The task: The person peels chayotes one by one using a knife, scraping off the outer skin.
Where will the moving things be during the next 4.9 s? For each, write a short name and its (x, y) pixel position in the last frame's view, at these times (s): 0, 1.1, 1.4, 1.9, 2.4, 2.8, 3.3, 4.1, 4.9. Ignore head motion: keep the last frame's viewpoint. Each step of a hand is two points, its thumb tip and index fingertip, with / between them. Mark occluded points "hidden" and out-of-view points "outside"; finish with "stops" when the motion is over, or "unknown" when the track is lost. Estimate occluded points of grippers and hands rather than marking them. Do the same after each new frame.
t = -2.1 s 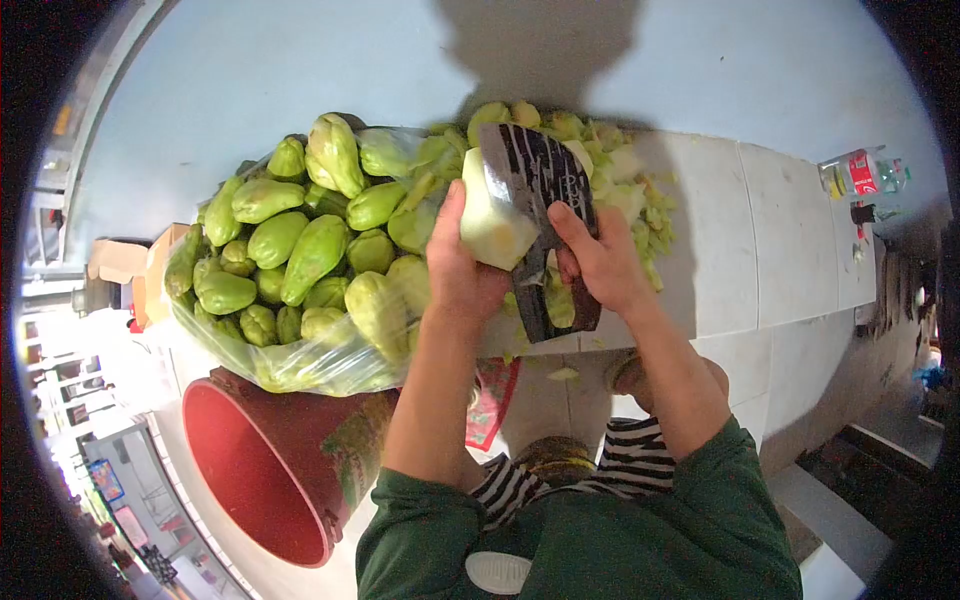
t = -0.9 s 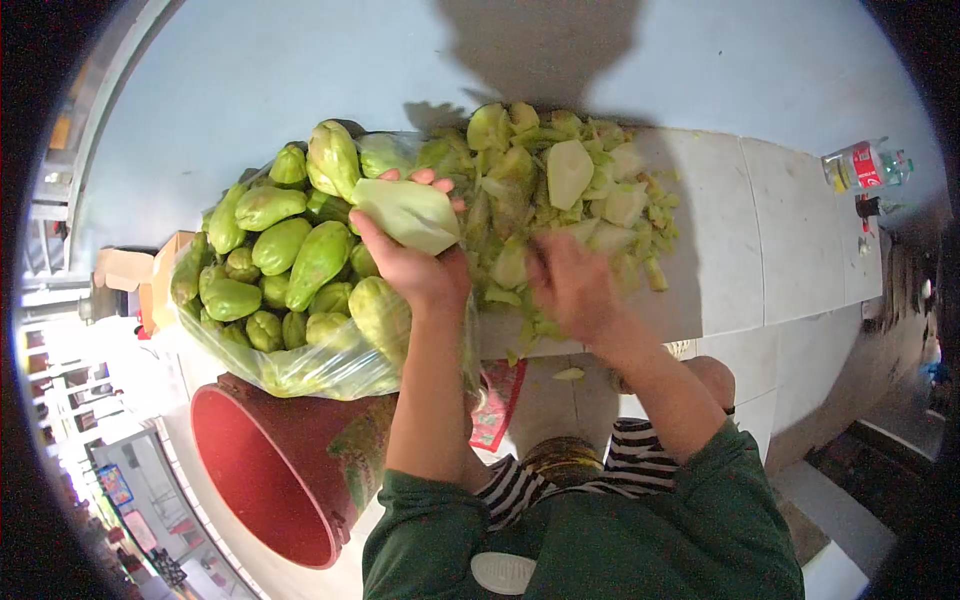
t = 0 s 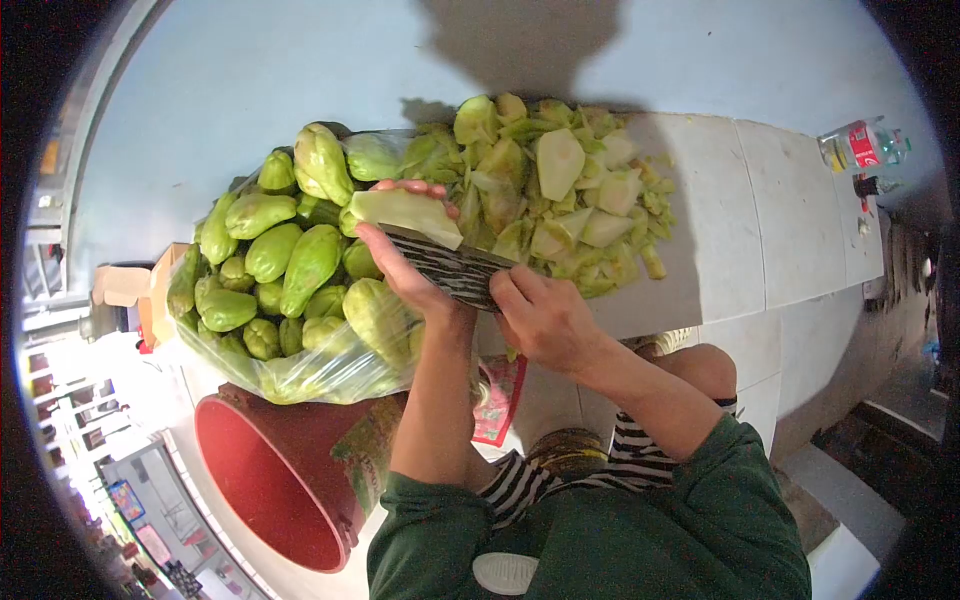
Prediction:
black striped cleaver knife: (447, 268) (525, 200) (566, 168) (521, 200) (541, 179) (576, 179) (641, 216) (757, 218) (727, 160)
peeled chayote half: (408, 214) (444, 210) (397, 214) (430, 195) (434, 227) (434, 254) (358, 292) hidden hidden
peeled chayote half: (559, 162) (559, 162) (559, 162) (559, 162) (559, 162) (559, 162) (559, 162) (559, 162) (536, 186)
left hand: (350, 231)/(392, 183) (382, 186)/(432, 162) (345, 196)/(394, 167) (439, 195)/(441, 175) (420, 202)/(452, 182) (407, 236)/(433, 222) (359, 279)/(377, 254) (318, 487)/(323, 475) (590, 168)/(560, 132)
right hand: (501, 312)/(495, 285) (539, 238)/(548, 242) (567, 200)/(578, 211) (559, 240)/(567, 196) (570, 224)/(570, 188) (592, 214)/(597, 199) (651, 254)/(659, 229) (760, 255)/(763, 249) (729, 197)/(734, 187)

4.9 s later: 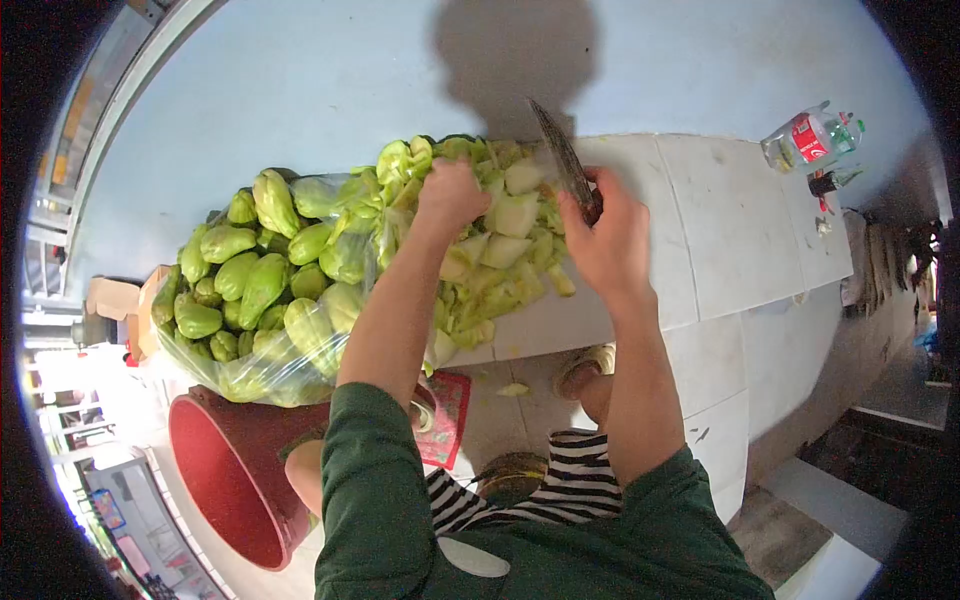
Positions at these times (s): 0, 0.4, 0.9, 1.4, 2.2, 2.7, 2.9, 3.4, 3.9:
black striped cleaver knife: (566, 162) (507, 185) (422, 244) (408, 238) (403, 222) (391, 222) (391, 224) (390, 225) (382, 221)
peeled chayote half: (421, 214) (397, 228) (340, 236) (338, 231) (366, 237) (359, 243) (363, 245) (359, 247) (340, 231)
left hand: (483, 196)/(458, 166) (371, 219)/(408, 199) (294, 213)/(331, 188) (293, 206)/(331, 193) (316, 206)/(353, 196) (317, 211)/(356, 196) (320, 211)/(359, 198) (318, 211)/(358, 196) (321, 214)/(344, 220)
right hand: (568, 196)/(582, 187) (518, 214)/(532, 210) (433, 238)/(450, 264) (412, 244)/(436, 256) (403, 232)/(427, 252) (389, 233)/(418, 253) (376, 261)/(407, 254) (379, 266)/(404, 254) (370, 261)/(401, 239)

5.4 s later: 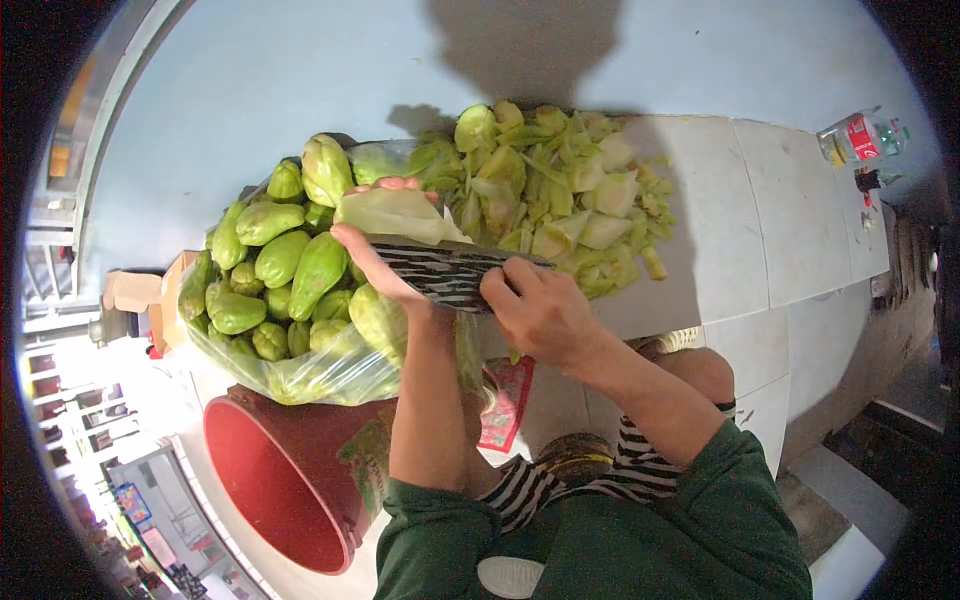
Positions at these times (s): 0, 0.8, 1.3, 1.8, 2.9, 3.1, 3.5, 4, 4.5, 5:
black striped cleaver knife: (447, 276) (446, 263) (448, 259) (440, 252) (490, 222) (489, 218) (503, 202) (491, 226) (483, 216) (444, 263)
peeled chayote half: (396, 216) (414, 210) (421, 208) (439, 209) (427, 231) (434, 223) (427, 216) (414, 222) (427, 220) (403, 213)
left hand: (324, 236)/(361, 188) (346, 230)/(388, 182) (348, 224)/(392, 180) (379, 225)/(421, 182) (369, 197)/(431, 166) (373, 192)/(423, 169) (383, 188)/(422, 178) (359, 187)/(417, 165) (377, 191)/(413, 173) (337, 233)/(382, 186)
right hand: (493, 306)/(493, 287) (496, 300)/(496, 281) (494, 297)/(495, 280) (490, 295)/(491, 273) (504, 249)/(521, 264) (501, 247)/(522, 260) (509, 232)/(531, 251) (504, 249)/(530, 258) (499, 242)/(519, 254) (493, 302)/(494, 285)

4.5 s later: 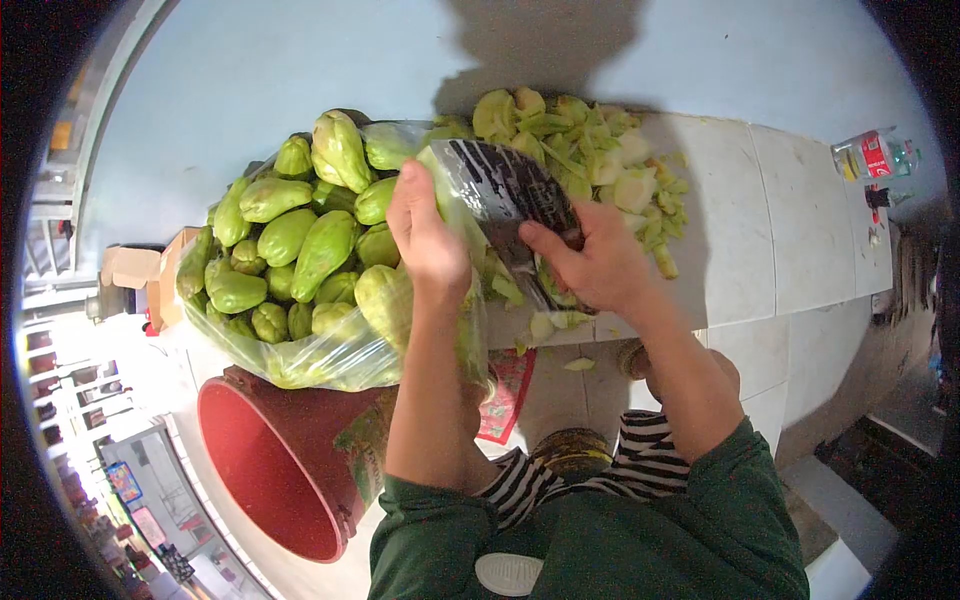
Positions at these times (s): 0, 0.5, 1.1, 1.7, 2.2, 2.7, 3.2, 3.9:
black striped cleaver knife: (507, 202) (462, 249) (470, 237) (513, 201) (583, 169) (507, 227) (552, 170) (534, 177)
peeled chayote half: (447, 202) (422, 194) (450, 191) (464, 207) (449, 205) (448, 180) (447, 189) (430, 214)
left hand: (396, 169)/(434, 153) (351, 211)/(401, 165) (394, 201)/(437, 169) (409, 172)/(453, 152) (389, 167)/(462, 155) (464, 211)/(466, 180) (459, 193)/(461, 180) (416, 180)/(439, 147)
right hand: (523, 230)/(542, 244) (511, 292)/(513, 275) (519, 285)/(518, 266) (546, 235)/(558, 220) (569, 217)/(575, 222) (556, 256)/(555, 242) (586, 215)/(593, 205) (576, 220)/(569, 195)

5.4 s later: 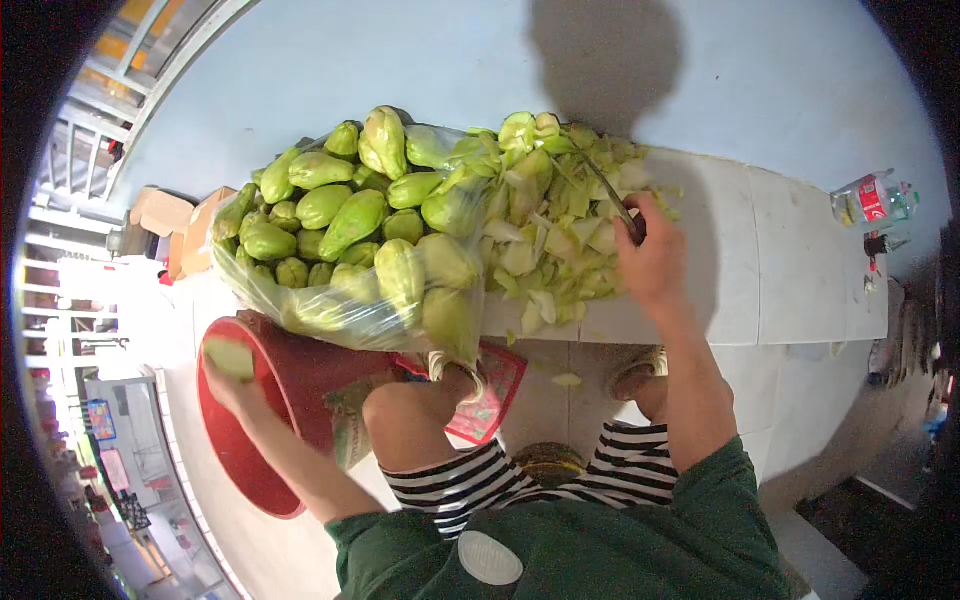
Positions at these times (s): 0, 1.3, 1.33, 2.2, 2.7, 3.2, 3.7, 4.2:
black striped cleaver knife: (603, 184) (597, 201) (596, 201) (586, 196) (570, 199) (508, 220) (523, 188) (517, 211)
whole green chayote: (267, 242) (275, 239) (275, 239) (292, 205) (473, 191) (493, 171) (511, 171) (480, 178)
left hand: (204, 352)/(214, 341) (281, 254)/(266, 216) (278, 253)/(266, 214) (249, 212)/(303, 194) (435, 174)/(484, 170) (457, 164)/(492, 158) (472, 171)/(505, 173) (447, 165)/(488, 155)
right hand: (620, 221)/(627, 205) (612, 235)/(610, 191) (611, 236)/(608, 191) (611, 245)/(608, 203) (584, 238)/(594, 220) (546, 255)/(534, 225) (561, 237)/(562, 204) (537, 252)/(542, 226)

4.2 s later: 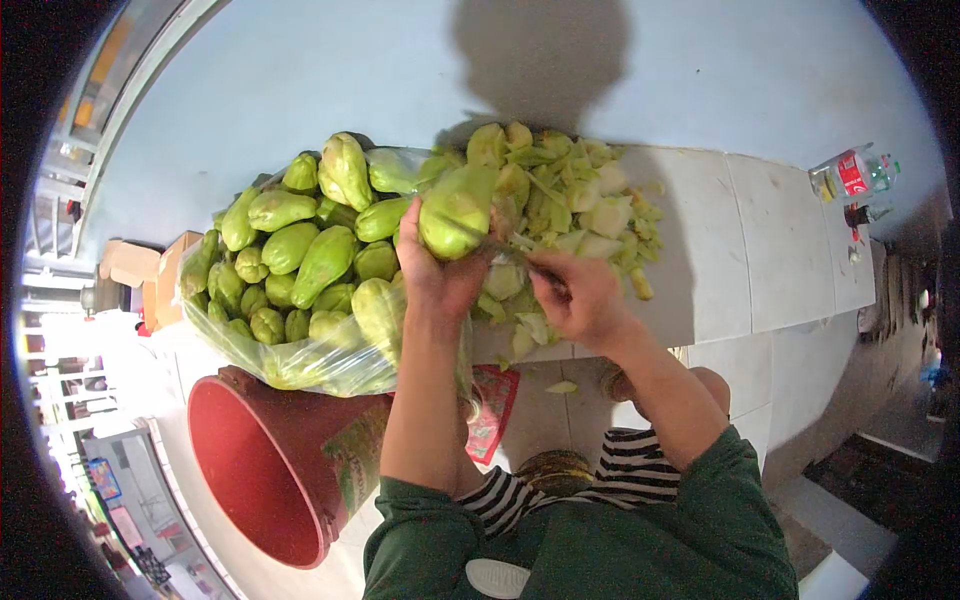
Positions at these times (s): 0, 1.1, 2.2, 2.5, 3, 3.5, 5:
black striped cleaver knife: (502, 247) (516, 235) (528, 205) (522, 226) (493, 276) (521, 209) (517, 214)
whole green chayote: (456, 211) (446, 223) (434, 259) (442, 236) (466, 225) (442, 247) (432, 231)
left hand: (418, 201)/(461, 183) (464, 237)/(442, 189) (388, 227)/(437, 212) (459, 249)/(451, 216) (479, 237)/(459, 213) (459, 262)/(456, 198) (389, 218)/(433, 206)
right hand: (528, 290)/(532, 261) (555, 275)/(562, 251) (555, 232)/(569, 230) (560, 258)/(566, 242) (536, 297)/(530, 285) (558, 241)/(563, 234) (554, 253)/(562, 234)

